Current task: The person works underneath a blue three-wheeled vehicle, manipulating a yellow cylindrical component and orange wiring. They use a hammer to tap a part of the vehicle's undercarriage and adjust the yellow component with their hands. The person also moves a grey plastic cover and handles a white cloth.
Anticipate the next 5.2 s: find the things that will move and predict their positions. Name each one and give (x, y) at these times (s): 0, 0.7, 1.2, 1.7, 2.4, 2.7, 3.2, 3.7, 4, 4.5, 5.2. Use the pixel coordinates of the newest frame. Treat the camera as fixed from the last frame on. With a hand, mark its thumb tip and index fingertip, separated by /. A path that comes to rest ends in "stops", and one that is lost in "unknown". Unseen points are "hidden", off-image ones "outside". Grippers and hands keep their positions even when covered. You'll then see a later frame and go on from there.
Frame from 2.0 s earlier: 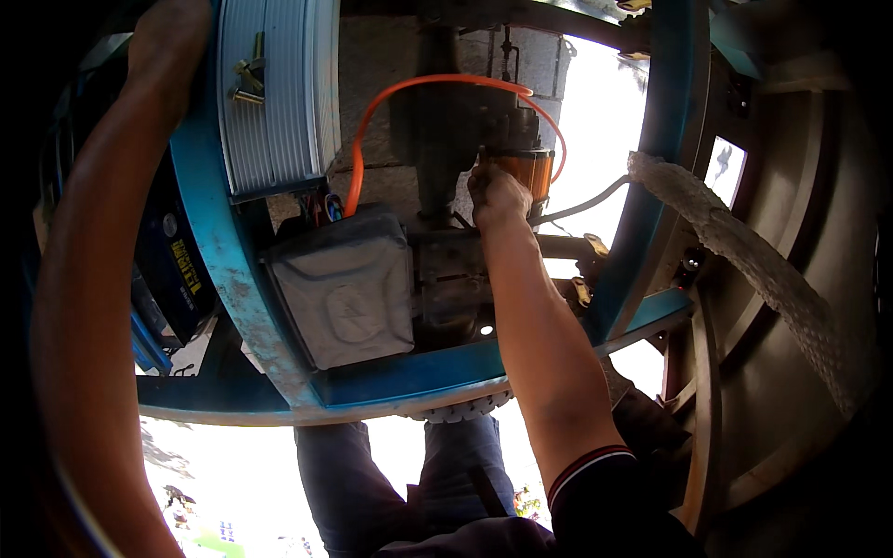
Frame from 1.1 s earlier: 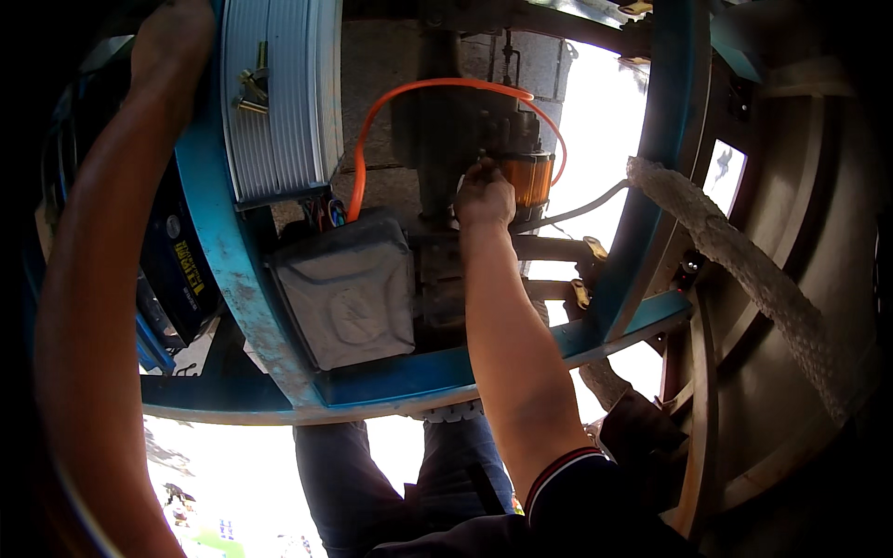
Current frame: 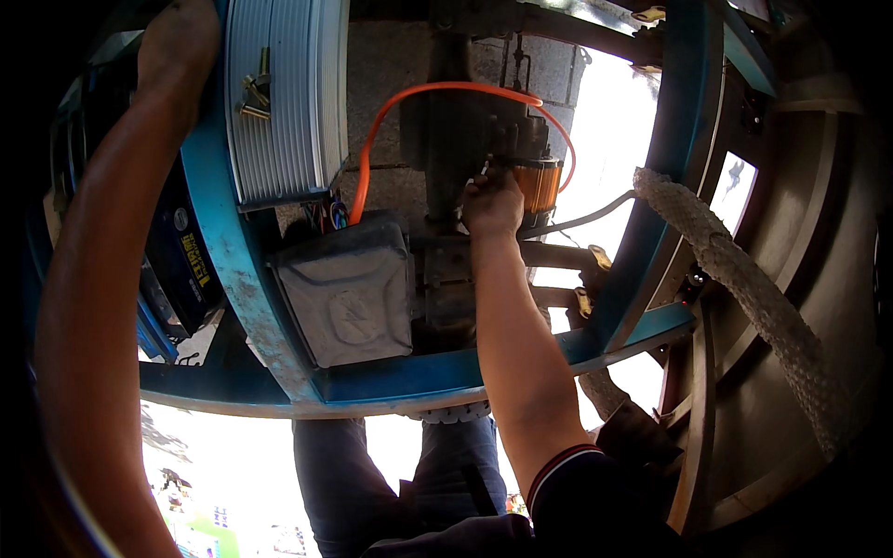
left hand: outside/(183, 6) outside outside outside outside outside/(189, 5) outside outside outside/(192, 1) outside outside/(194, 16)
right hand: (512, 168)/(500, 168) (511, 166)/(500, 167) (513, 166)/(508, 164) (513, 165)/(505, 159) (511, 168)/(503, 160) (511, 166)/(504, 161) (513, 166)/(502, 161) (514, 167)/(501, 168) (512, 168)/(498, 162) (517, 171)/(501, 173) (255, 132)/(259, 110)

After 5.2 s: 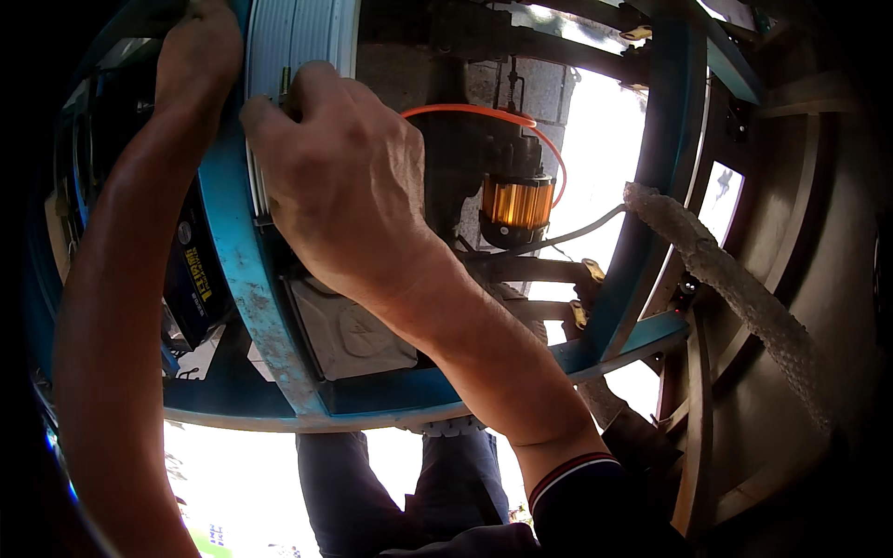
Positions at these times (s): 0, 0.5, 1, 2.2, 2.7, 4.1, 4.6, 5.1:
left hand: outside/(203, 29) outside/(200, 19) outside/(188, 24) outside/(209, 13) outside/(213, 4) stops
right hand: (272, 148)/(277, 127) (266, 147)/(276, 119) (546, 149)/(546, 148) (534, 165)/(537, 165) (538, 164)/(542, 164) (539, 164)/(545, 160) (543, 164)/(546, 162) (545, 170)/(547, 167)

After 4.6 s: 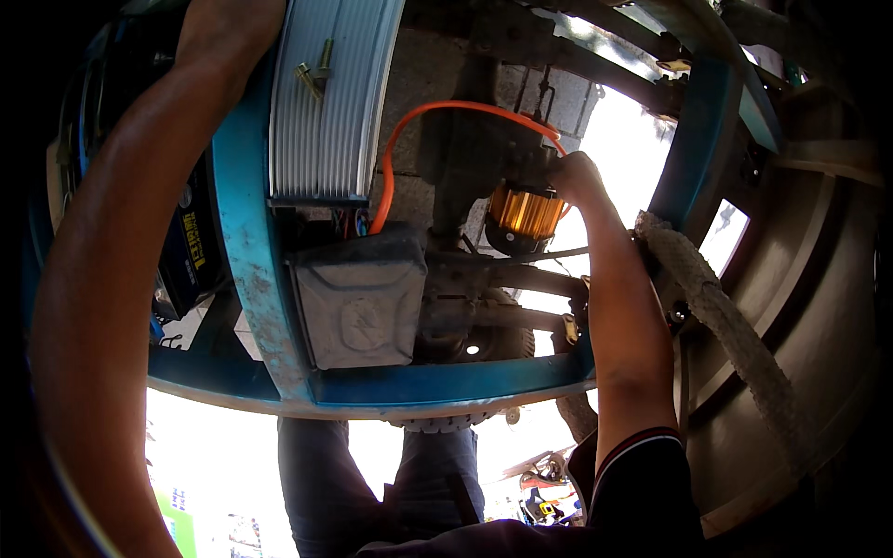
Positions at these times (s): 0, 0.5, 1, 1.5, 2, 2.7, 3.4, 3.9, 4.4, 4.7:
pair of brass-coloured bolts: (317, 71) (317, 71) (317, 71) (317, 71) (317, 71) hidden hidden (381, 365) (314, 417) (353, 451)
left hand: outside outside outside outside outside outside outside (243, 174)/(295, 149) (326, 420)/(348, 412) (366, 453)/(378, 437)
right hand: (552, 173)/(555, 172) (553, 180)/(555, 177) (553, 180)/(553, 174) (550, 165)/(560, 171) (438, 91)/(449, 42) (282, 114)/(307, 78) (303, 59)/(331, 51) (390, 387)/(395, 380) (357, 462)/(365, 455) (389, 468)/(391, 461)

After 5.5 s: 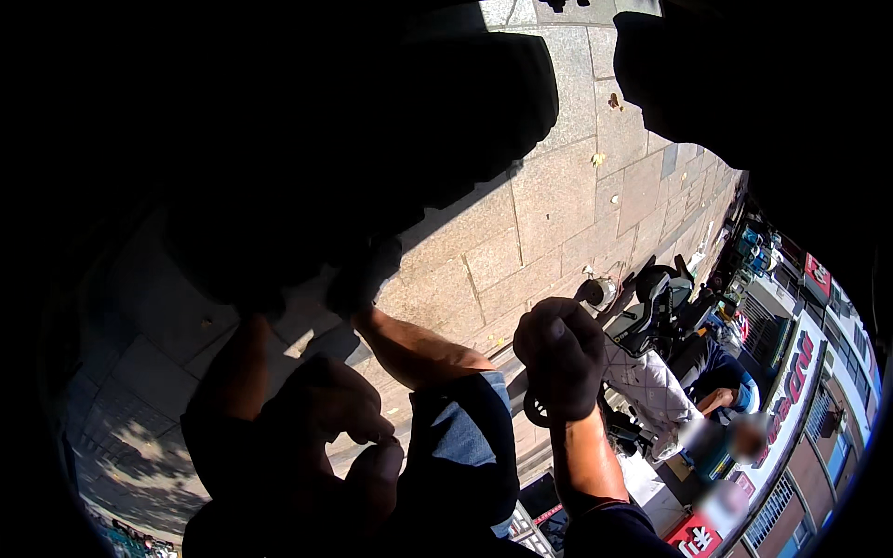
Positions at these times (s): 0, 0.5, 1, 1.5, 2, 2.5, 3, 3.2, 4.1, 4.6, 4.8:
left hand: (385, 445)/(376, 423) (241, 231)/(225, 203) (346, 215)/(319, 210) (382, 219)/(351, 197) (335, 244)/(309, 241) (108, 115)/(102, 82) unknown
right hand: (556, 329)/(537, 317) (486, 199)/(490, 192) (535, 143)/(534, 132) (582, 150)/(582, 152) (596, 183)/(585, 138) (501, 190)/(495, 189) (509, 196)/(532, 195) (505, 196)/(529, 194) (502, 196)/(531, 194) (514, 191)/(535, 191) (546, 180)/(563, 170)

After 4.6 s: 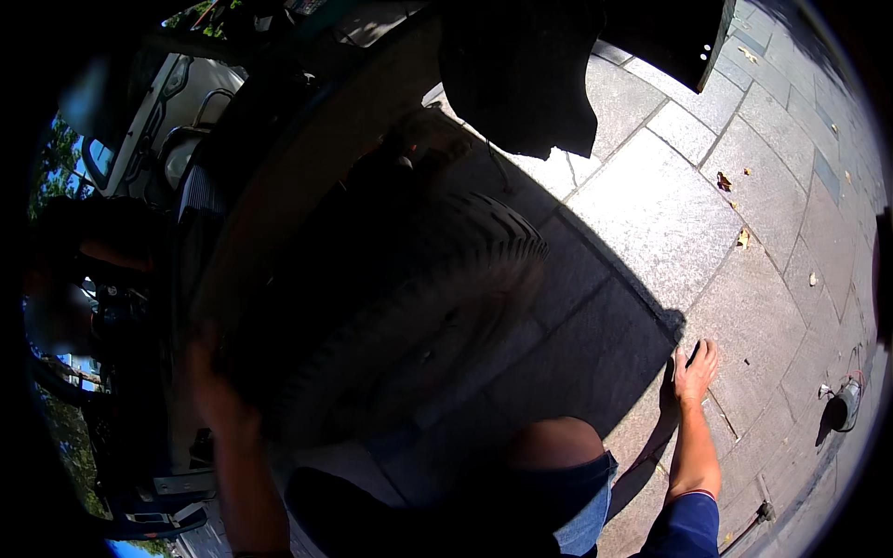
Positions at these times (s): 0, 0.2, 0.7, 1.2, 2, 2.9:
left hand: (194, 334)/(200, 327) (213, 322)/(219, 334) (223, 480)/(227, 480) (263, 504)/(265, 501) (115, 430)/(118, 431) (130, 439)/(129, 435)
right hand: (682, 352)/(706, 338) (675, 321)/(690, 295) (212, 413)/(204, 337) (237, 349)/(259, 318) (248, 364)/(274, 330) (257, 363)/(259, 341)

